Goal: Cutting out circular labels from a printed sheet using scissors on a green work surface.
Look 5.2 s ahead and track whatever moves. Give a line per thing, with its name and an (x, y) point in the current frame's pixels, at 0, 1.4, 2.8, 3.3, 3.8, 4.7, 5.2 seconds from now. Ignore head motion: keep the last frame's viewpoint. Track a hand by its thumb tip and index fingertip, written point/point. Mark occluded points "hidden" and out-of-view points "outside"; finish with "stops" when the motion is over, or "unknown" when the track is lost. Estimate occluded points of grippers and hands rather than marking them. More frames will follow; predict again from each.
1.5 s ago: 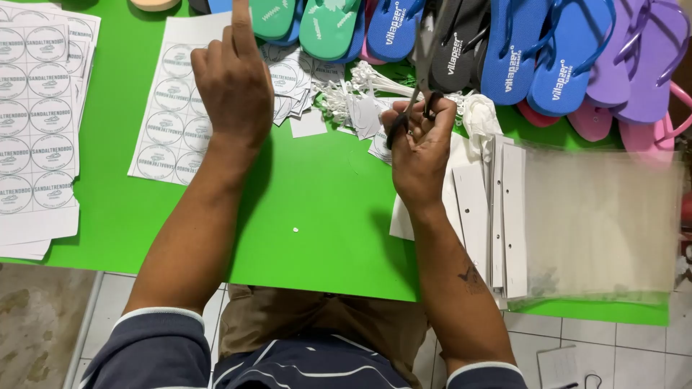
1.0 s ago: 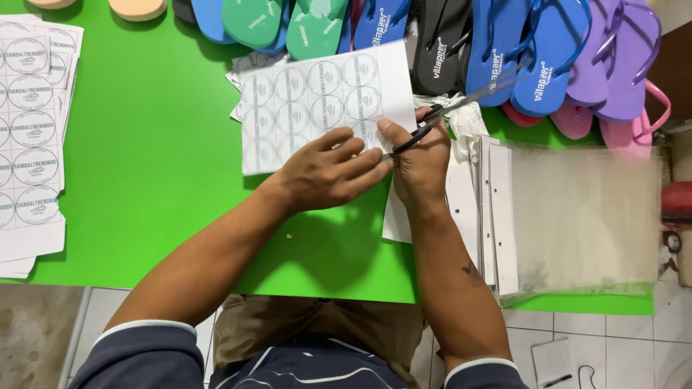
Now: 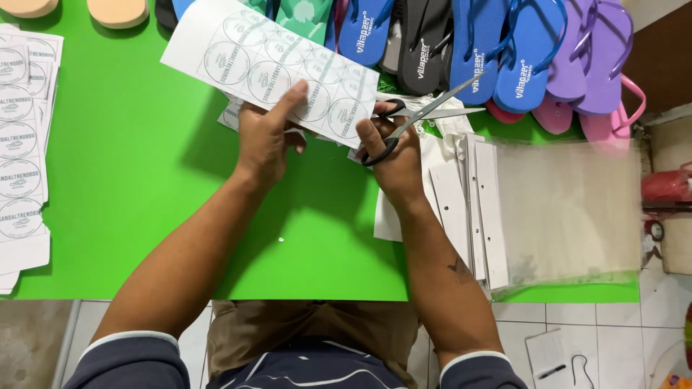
black-handled scissors: (416, 116) (304, 133) (394, 81) (391, 88) (377, 104) (386, 95) (385, 95)
printed sheet of circular labels: (276, 70) (257, 73) outside outside outside outside outside
left hand: (302, 86)/(296, 95) (270, 77)/(288, 105) outside outside (347, 11)/(332, 67) (364, 15)/(347, 2) (367, 18)/(353, 6)
right hand: (359, 119)/(372, 112) (313, 175)/(310, 155) (416, 81)/(341, 123) (372, 134)/(368, 148) (369, 137)/(357, 155) (369, 129)/(388, 153) (370, 129)/(379, 156)

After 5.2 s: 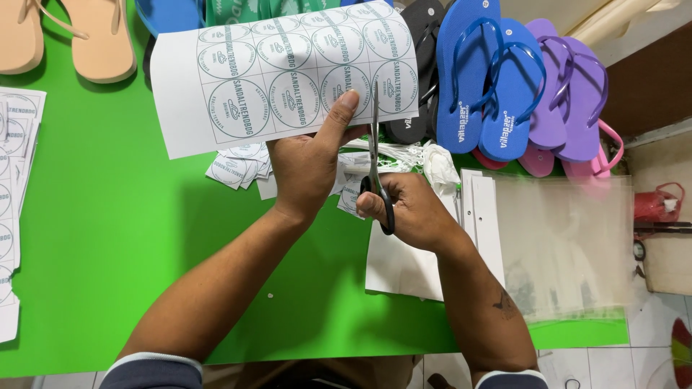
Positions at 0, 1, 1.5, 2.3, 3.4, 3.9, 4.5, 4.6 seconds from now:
printed sheet of circular labels: (287, 73) (291, 72) (291, 69) (290, 69) (304, 66) (298, 64) (306, 68) (307, 69)
left hand: (355, 97)/(341, 82) (354, 97)/(340, 80) (353, 100)/(318, 68) (351, 96)/(319, 68) (356, 100)/(310, 61) (357, 101)/(318, 64) (366, 107)/(321, 68) (368, 107)/(323, 65)

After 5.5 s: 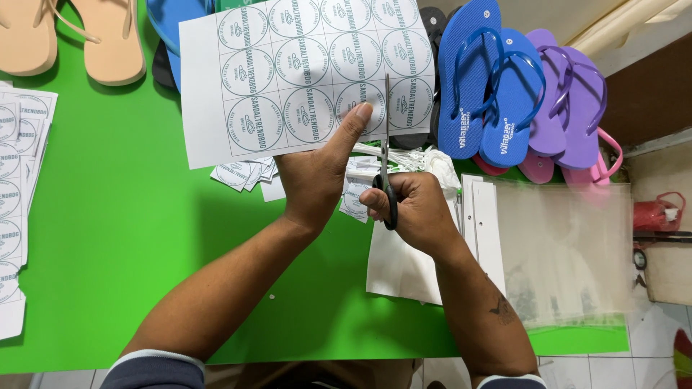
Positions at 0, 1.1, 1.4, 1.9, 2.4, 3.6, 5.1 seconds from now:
black-handled scissors: (385, 153) (398, 151) (398, 150) (400, 149) (402, 149) (404, 147) (435, 149)
printed sheet of circular labels: (309, 73) (320, 82) (321, 83) (327, 83) (328, 85) (334, 88) (395, 78)
left hand: (368, 113)/(325, 75) (378, 127)/(338, 83) (379, 127)/(340, 84) (378, 129)/(338, 84) (382, 130)/(344, 85) (382, 136)/(343, 89) (198, 24)/outside
right hand: (360, 191)/(372, 214) (374, 185)/(381, 208) (373, 184)/(382, 209) (376, 184)/(384, 209) (376, 183)/(384, 208) (376, 178)/(385, 207) (393, 187)/(452, 198)

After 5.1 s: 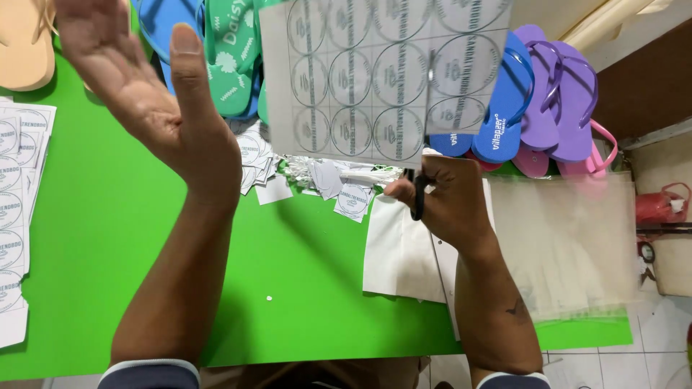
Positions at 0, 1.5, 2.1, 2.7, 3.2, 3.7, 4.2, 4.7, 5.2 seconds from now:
black-handled scissors: (423, 146) (339, 193) (339, 191) stops
printed sheet of circular labels: (381, 78) (263, 182) (264, 181) (266, 183) stops
left hand: (184, 33)/(72, 3) (289, 144)/(262, 153) (288, 143)/(277, 146) (291, 149)/(281, 151) (292, 143)/(280, 151) (296, 147)/(281, 156) (295, 146)/(285, 154) (300, 143)/(275, 160) (301, 145)/(267, 163)
right hand: (383, 185)/(442, 194) (340, 243)/(365, 245) (338, 241)/(358, 248) (337, 242)/(374, 239) (337, 239)/(373, 241) (337, 240)/(380, 234) (335, 238)/(374, 239) (336, 239)/(383, 227) (334, 239)/(381, 230)

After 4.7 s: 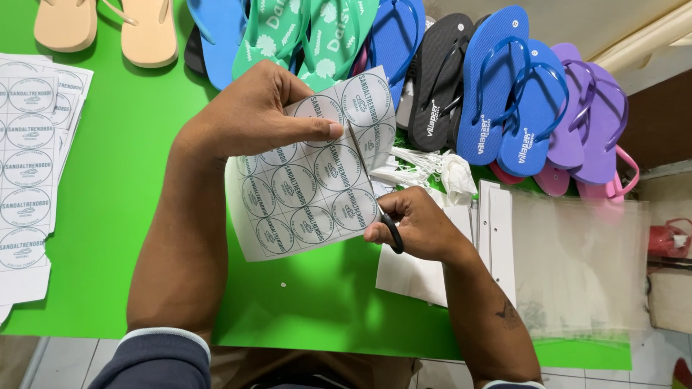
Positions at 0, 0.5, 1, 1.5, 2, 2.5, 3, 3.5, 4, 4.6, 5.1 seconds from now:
left hand: (341, 134)/(314, 148) (342, 136)/(307, 150) (340, 133)/(286, 139) (342, 136)/(314, 151) (344, 133)/(312, 148) (346, 139)/(326, 153) (344, 130)/(331, 147) (347, 134)/(330, 156) (342, 131)/(331, 149) stops
right hand: (361, 233)/(407, 226) (359, 233)/(405, 230) (361, 234)/(397, 233) (359, 230)/(407, 224) (360, 230)/(396, 234) (359, 230)/(399, 232) (359, 229)/(400, 232) (359, 229)/(397, 233) stops

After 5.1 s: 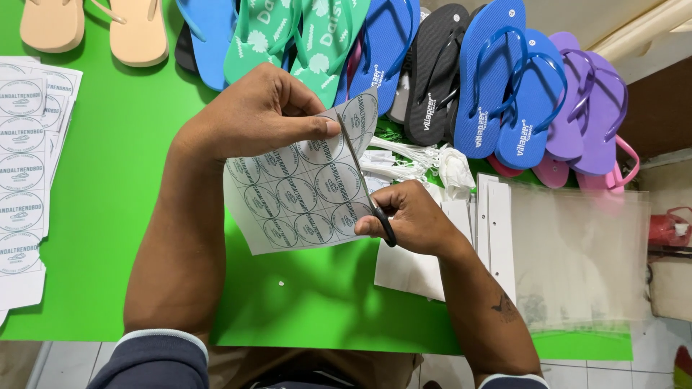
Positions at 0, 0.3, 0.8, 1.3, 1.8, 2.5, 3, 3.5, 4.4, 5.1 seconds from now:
black-handled scissors: (363, 178) (364, 178) (363, 177) (362, 176) (383, 166) (410, 151) (386, 132) (397, 115) (425, 144) (415, 152)
printed sheet of circular labels: (299, 178) (299, 181) (298, 183) (299, 185) (278, 180) (215, 194) stops
left hand: (339, 130)/(329, 149) (344, 134)/(333, 155) (343, 140)/(337, 154) (344, 139)/(336, 155) (306, 116)/(302, 129) (418, 154)/(402, 141) (385, 141)/(384, 147) (395, 132)/(393, 137) (356, 148)/(346, 156) (390, 166)/(385, 175)
right hand: (352, 227)/(390, 229) (354, 227)/(399, 221) (351, 227)/(397, 222) (350, 225)/(396, 224) (369, 211)/(375, 219) (407, 163)/(423, 177) (402, 164)/(404, 162) (431, 132)/(438, 133) (441, 129)/(430, 142) (408, 157)/(417, 148)

